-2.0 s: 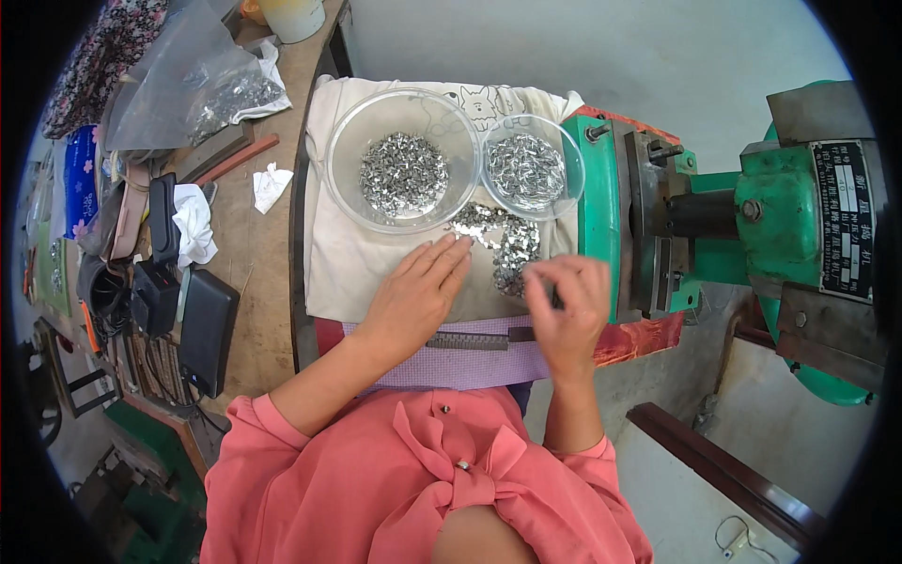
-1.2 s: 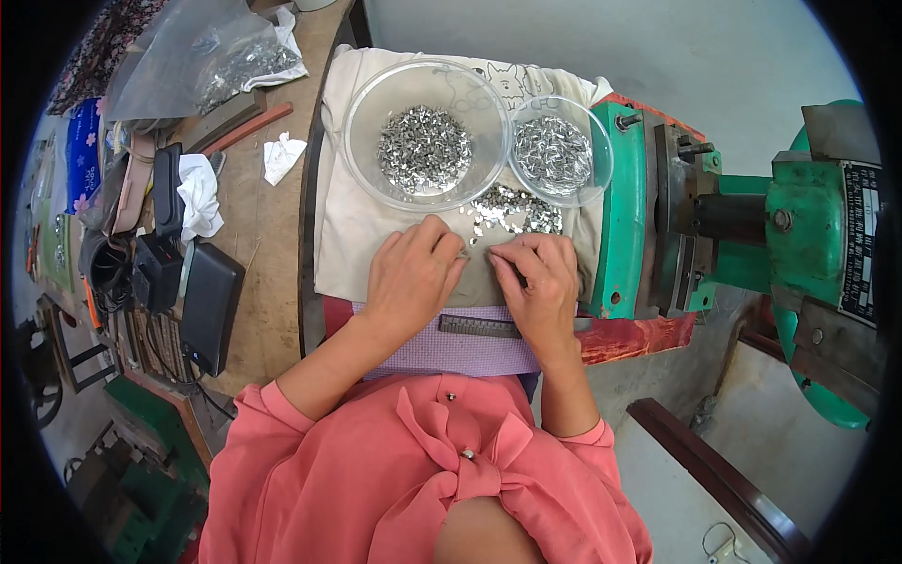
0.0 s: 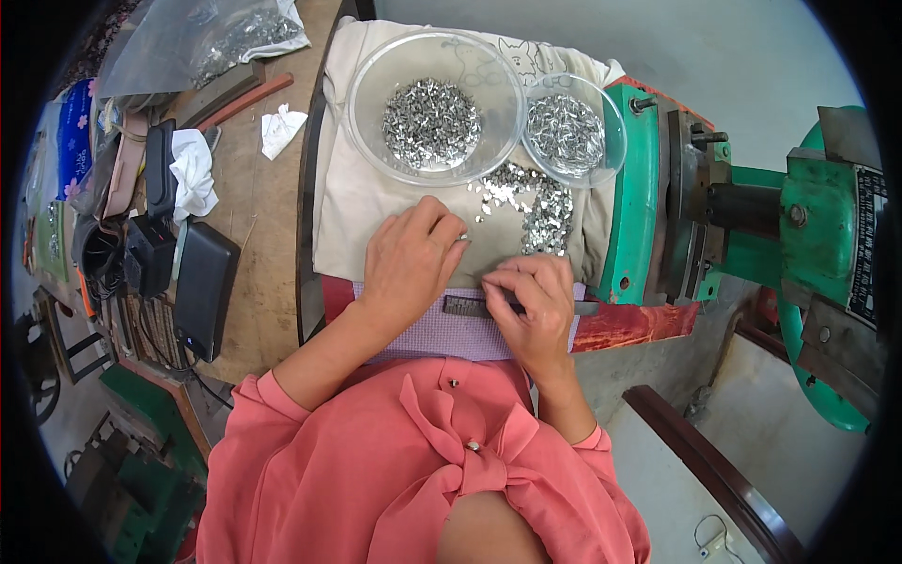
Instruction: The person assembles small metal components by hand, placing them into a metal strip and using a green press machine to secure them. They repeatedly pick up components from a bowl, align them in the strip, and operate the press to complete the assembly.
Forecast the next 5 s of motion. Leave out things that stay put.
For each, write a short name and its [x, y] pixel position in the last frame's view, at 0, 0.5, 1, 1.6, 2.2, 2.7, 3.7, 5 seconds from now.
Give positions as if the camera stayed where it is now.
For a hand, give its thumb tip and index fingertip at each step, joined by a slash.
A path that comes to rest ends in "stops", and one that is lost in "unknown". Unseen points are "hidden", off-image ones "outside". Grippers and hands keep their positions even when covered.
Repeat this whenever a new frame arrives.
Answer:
left hand: [460, 247]/[456, 233] [457, 254]/[452, 247] [431, 294]/[431, 286] [444, 316]/[445, 304] [440, 321]/[446, 296] [459, 315]/[460, 306] [471, 224]/[467, 214] [446, 268]/[443, 261]
right hand: [487, 287]/[493, 277] [493, 283]/[498, 274] [486, 234]/[493, 226] [492, 283]/[497, 274] [481, 226]/[489, 220] [484, 318]/[490, 309] [486, 310]/[493, 303] [474, 316]/[477, 309]

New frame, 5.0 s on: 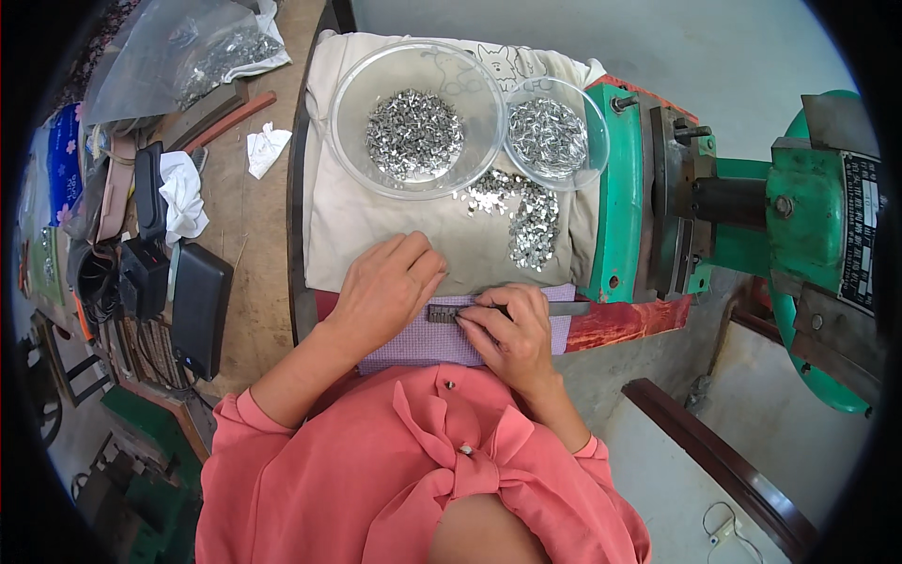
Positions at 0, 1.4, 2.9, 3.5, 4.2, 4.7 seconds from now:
left hand: [436, 275]/[432, 269] [431, 311]/[429, 303] [451, 323]/[451, 310] [429, 335]/[434, 312] [447, 327]/[445, 318] [450, 328]/[448, 318]
right hand: [466, 321]/[469, 314] [478, 222]/[485, 215] [483, 327]/[487, 318] [496, 314]/[499, 305] [496, 310]/[497, 300] [486, 317]/[492, 310]

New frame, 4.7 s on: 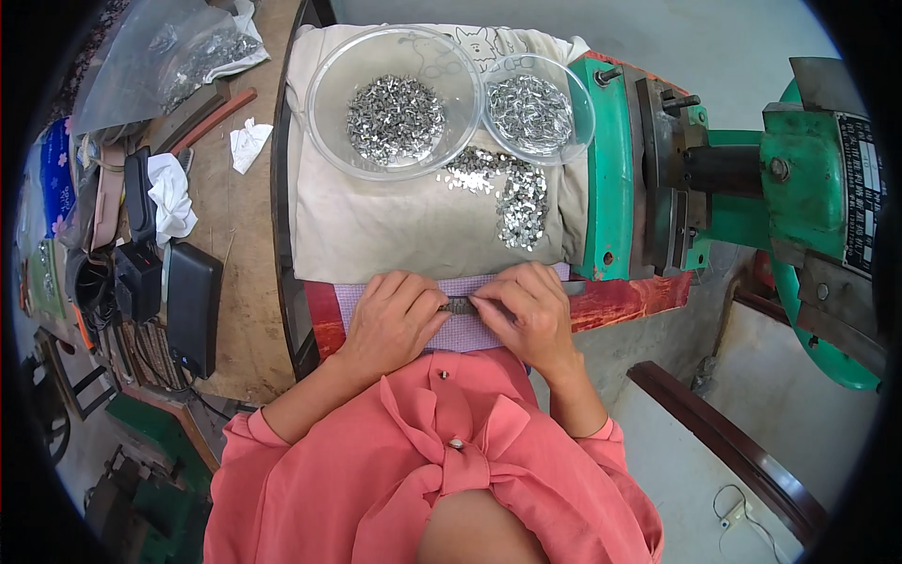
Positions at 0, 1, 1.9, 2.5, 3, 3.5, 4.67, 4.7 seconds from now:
right hand: [478, 301]/[484, 293] [464, 312]/[466, 300] [483, 216]/[483, 206] [481, 212]/[478, 201] [490, 273]/[495, 264] [495, 276]/[499, 266] [491, 311]/[493, 301] [490, 313]/[491, 303]

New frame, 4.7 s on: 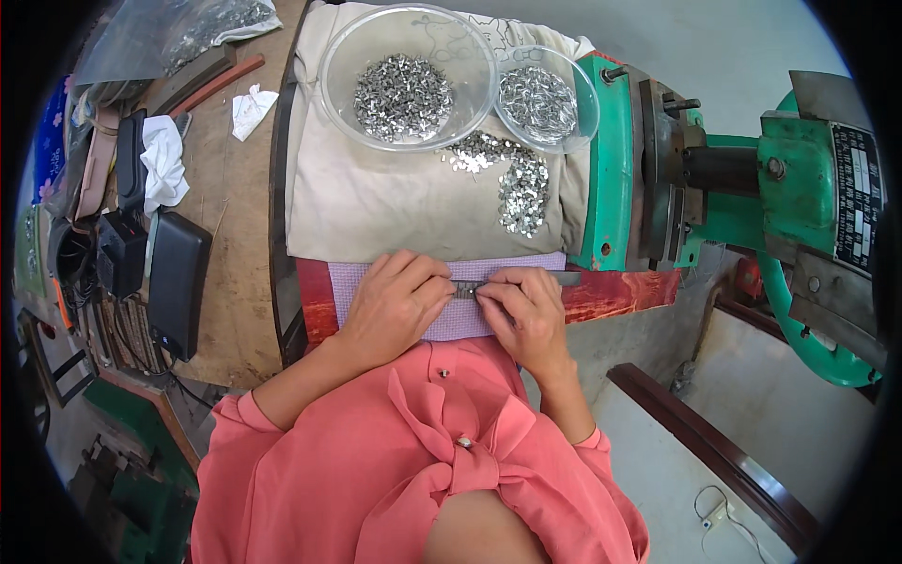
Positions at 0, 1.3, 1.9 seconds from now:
right hand: [485, 300]/[488, 290] [498, 223]/[500, 214] [493, 287]/[502, 277]

